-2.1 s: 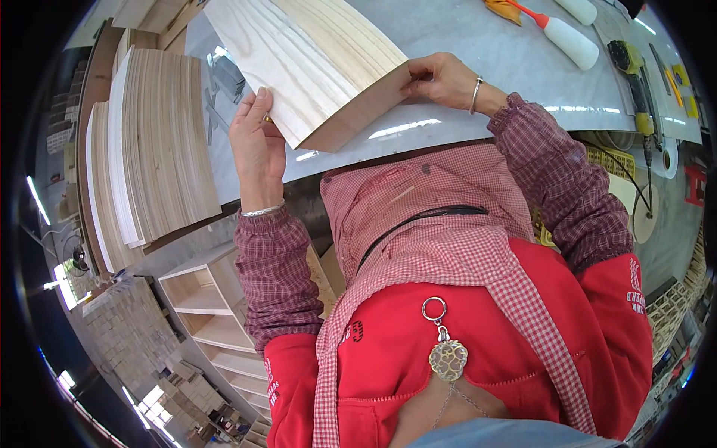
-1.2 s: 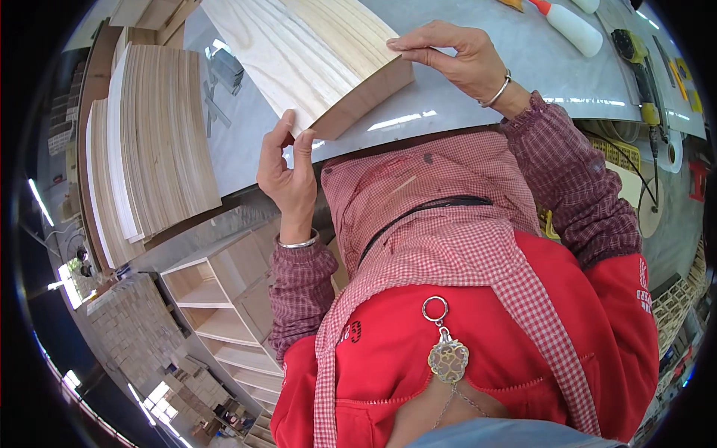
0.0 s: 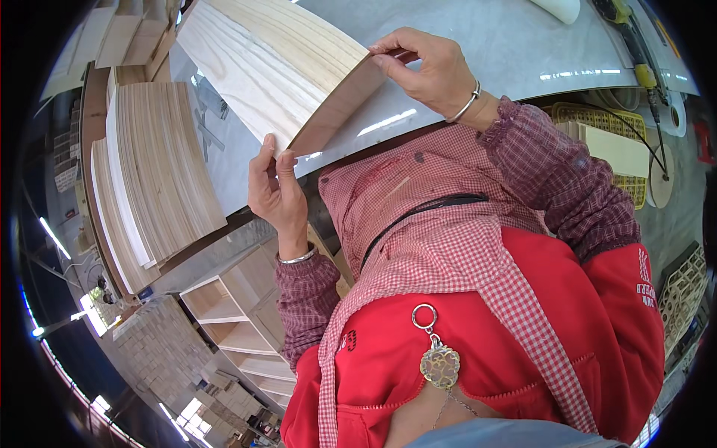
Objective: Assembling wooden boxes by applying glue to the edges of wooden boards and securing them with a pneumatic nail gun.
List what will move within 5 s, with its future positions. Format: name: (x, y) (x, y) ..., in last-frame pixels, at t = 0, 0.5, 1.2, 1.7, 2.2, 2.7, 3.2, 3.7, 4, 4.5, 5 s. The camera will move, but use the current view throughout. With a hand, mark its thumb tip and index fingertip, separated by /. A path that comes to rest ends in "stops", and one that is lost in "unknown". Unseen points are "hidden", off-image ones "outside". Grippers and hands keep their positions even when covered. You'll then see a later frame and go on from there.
wooden box frame (long board with end panels): (278, 69) (278, 69) (276, 71) (276, 71) (274, 67) (282, 56) (281, 71) (281, 74) (280, 74) (278, 68) (271, 51)
right hand: (380, 60)/(374, 49) (380, 59)/(374, 50) (374, 59)/(356, 52) (371, 60)/(354, 56) (367, 60)/(350, 56) (369, 67)/(352, 56) (365, 67)/(347, 58) (367, 62)/(351, 56) (369, 62)/(353, 55) (378, 47)/(359, 31) (581, 6)/outside

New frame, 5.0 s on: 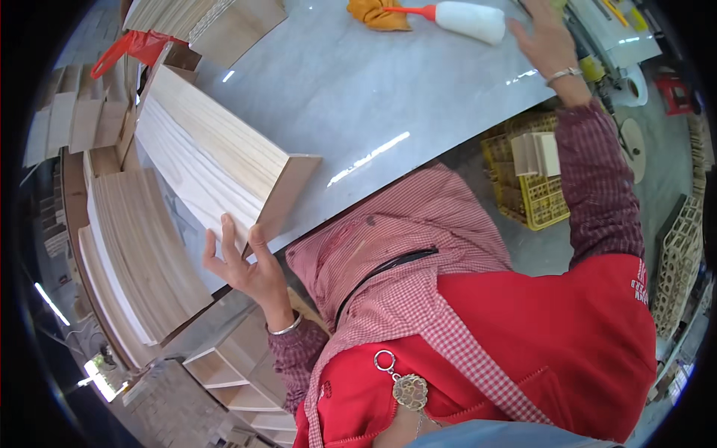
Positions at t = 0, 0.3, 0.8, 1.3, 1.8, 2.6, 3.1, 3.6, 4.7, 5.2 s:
wooden box frame (long board with end panels): (213, 157) (218, 160) (223, 176) (219, 179) (218, 178) (223, 173) (224, 180) stops
yellow pneumatic nail gun: (577, 39) (564, 17) (579, 21) (318, 205) (320, 169) (404, 91) (452, 75) (452, 75) (440, 58) (349, 154)
left hand: (252, 230)/(224, 219) (261, 224)/(232, 215) (268, 214)/(235, 208) (269, 209)/(236, 205) (267, 208)/(234, 207) (267, 214)/(233, 209) (265, 217)/(231, 211) (265, 218)/(232, 212) (267, 211)/(235, 208) (267, 208)/(235, 205)
right hand: (505, 15)/outside (564, 32)/(572, 13) (580, 38)/(585, 38) (380, 158)/(401, 141) (369, 155)/(384, 134) (413, 96)/(408, 53) (297, 153)/(296, 144) (302, 155)/(306, 146) (421, 95)/(429, 84) (318, 190)/(348, 208)

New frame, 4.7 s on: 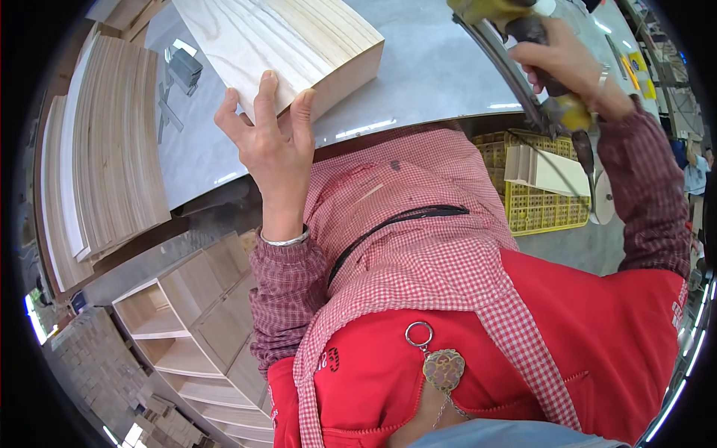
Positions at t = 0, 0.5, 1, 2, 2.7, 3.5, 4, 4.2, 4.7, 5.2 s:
wooden box frame (long board with end panels): (280, 39) (282, 37) (280, 38) (269, 43) (279, 59) (272, 63) (268, 65) (265, 66) (254, 68) (250, 71)
yellow pneumatic nail gun: (524, 39) (510, 37) (507, 36) (451, 53) (436, 53) (360, 82) (333, 91) (327, 93) (270, 124) (253, 138)
left hand: (313, 93)/(279, 73) (313, 90)/(280, 71) (314, 91)/(280, 71) (319, 88)/(283, 70) (281, 122)/(266, 103) (280, 117)/(268, 105) stops
right hand: (508, 54)/(509, 52) (478, 44)/(507, 65) (475, 46)/(503, 67) (427, 74)/(441, 86) (421, 68)/(438, 80) (367, 99)/(414, 111) (351, 109)/(392, 117) (351, 114)/(390, 118) (316, 143)/(349, 136) (304, 147)/(330, 133)

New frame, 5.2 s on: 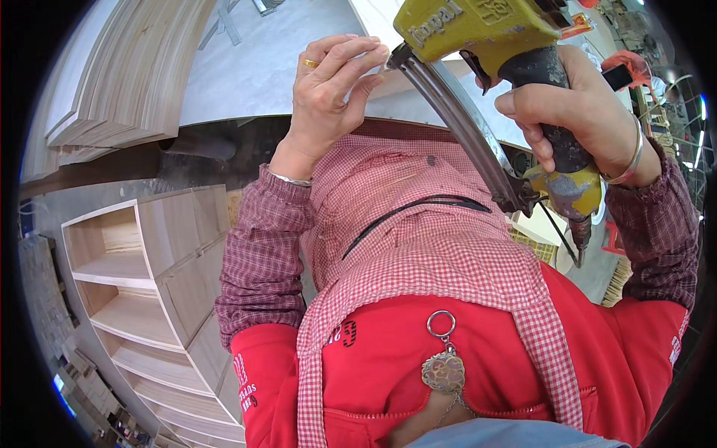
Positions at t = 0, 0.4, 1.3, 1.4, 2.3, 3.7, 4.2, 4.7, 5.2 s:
wooden box frame (long board with end panels): (379, 18) (379, 9) outside outside outside (361, 17) stops
yellow pneumatic nail gun: (521, 76) (536, 79) (585, 130) (578, 128) (593, 124) stops
white glue bottle with red nozzle: hidden hidden (552, 96) (552, 96) (544, 98) outside outside outside outside
left hand: (375, 75)/(387, 56) (373, 76)/(388, 57) (354, 44)/(362, 21) (389, 13)/(377, 3) outside (332, 58)/(330, 58) (337, 62)/(333, 64) (329, 62)/(329, 57) (325, 62)/(327, 60)
right hand: (504, 104)/(502, 105) (513, 110)/(503, 101) (582, 144)/(589, 132) (575, 144)/(586, 131) (548, 100)/(556, 91) outside outside outside outside

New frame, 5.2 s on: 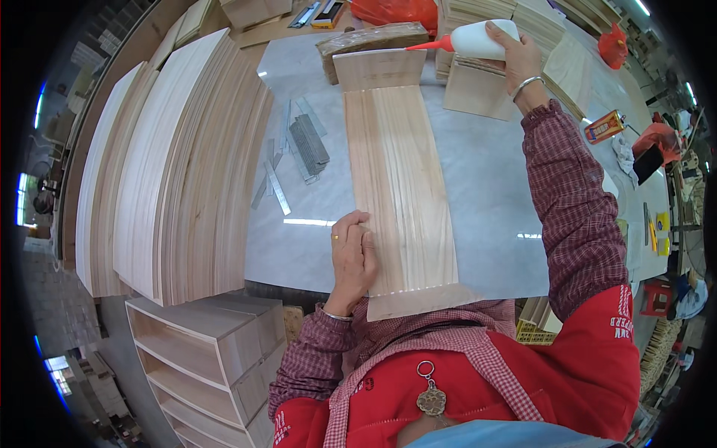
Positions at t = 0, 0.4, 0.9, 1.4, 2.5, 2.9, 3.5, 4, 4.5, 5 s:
wooden box frame (long board with end panels): (399, 185) (397, 185) (400, 185) (409, 181) (403, 191) (397, 193) (378, 161) (383, 166) (399, 154) (399, 154)
white glue bottle with red nozzle: (481, 40) (498, 44) (545, 144) (492, 283) (568, 279) (590, 263) (610, 246) (587, 226) stops
long pale wooden board: hidden hidden hidden hidden hidden hidden hidden hidden (84, 203) (90, 178)
left hand: (368, 235)/(370, 234) (362, 240)/(365, 233) (383, 299)/(387, 278) (397, 273)/(398, 258) (394, 276)/(394, 259) (383, 278)/(381, 263) (366, 281)/(365, 267) (363, 289)/(365, 271) (140, 274)/(120, 267) (101, 257)/(90, 260)
right hand: (488, 24)/(501, 31) (502, 23)/(515, 33) (568, 122)/(550, 110) (533, 226)/(513, 200) (594, 230)/(590, 208) (609, 228)/(600, 212) (614, 240)/(601, 232) (583, 222)/(589, 220) (610, 220)/(603, 219) (614, 219)/(605, 224)

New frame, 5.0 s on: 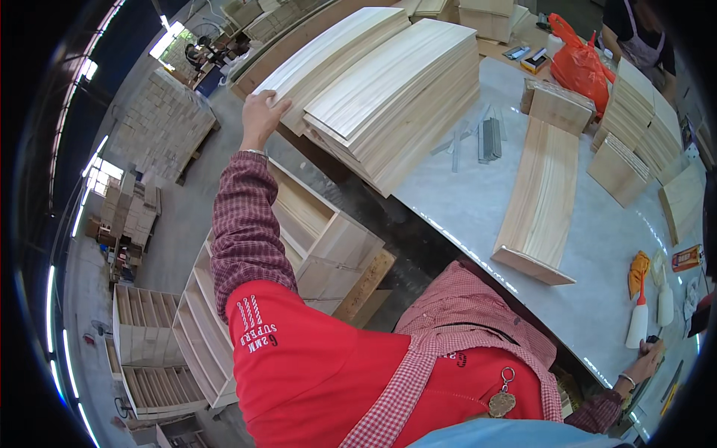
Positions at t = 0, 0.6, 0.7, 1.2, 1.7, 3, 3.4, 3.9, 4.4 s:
long pale wooden board: (325, 47) (304, 28) (290, 26) (537, 131) (562, 199) (560, 199) (564, 212) (573, 207) (578, 199)
left hand: (287, 100)/(271, 96) (258, 63)/(248, 63) (238, 59)/(232, 64) (447, 176)/(447, 177) (516, 244)/(519, 205) (509, 255)/(516, 224) (517, 254)/(524, 224) (507, 246)/(518, 222) (509, 248)/(517, 221)
right hand: (659, 340)/(650, 342) (648, 322)/(642, 323) (649, 320)/(643, 319) (602, 221)/(590, 207) (583, 215)/(582, 202) (585, 250)/(583, 239) (581, 281)/(582, 270) (577, 281)/(580, 276) (573, 280)/(579, 264)

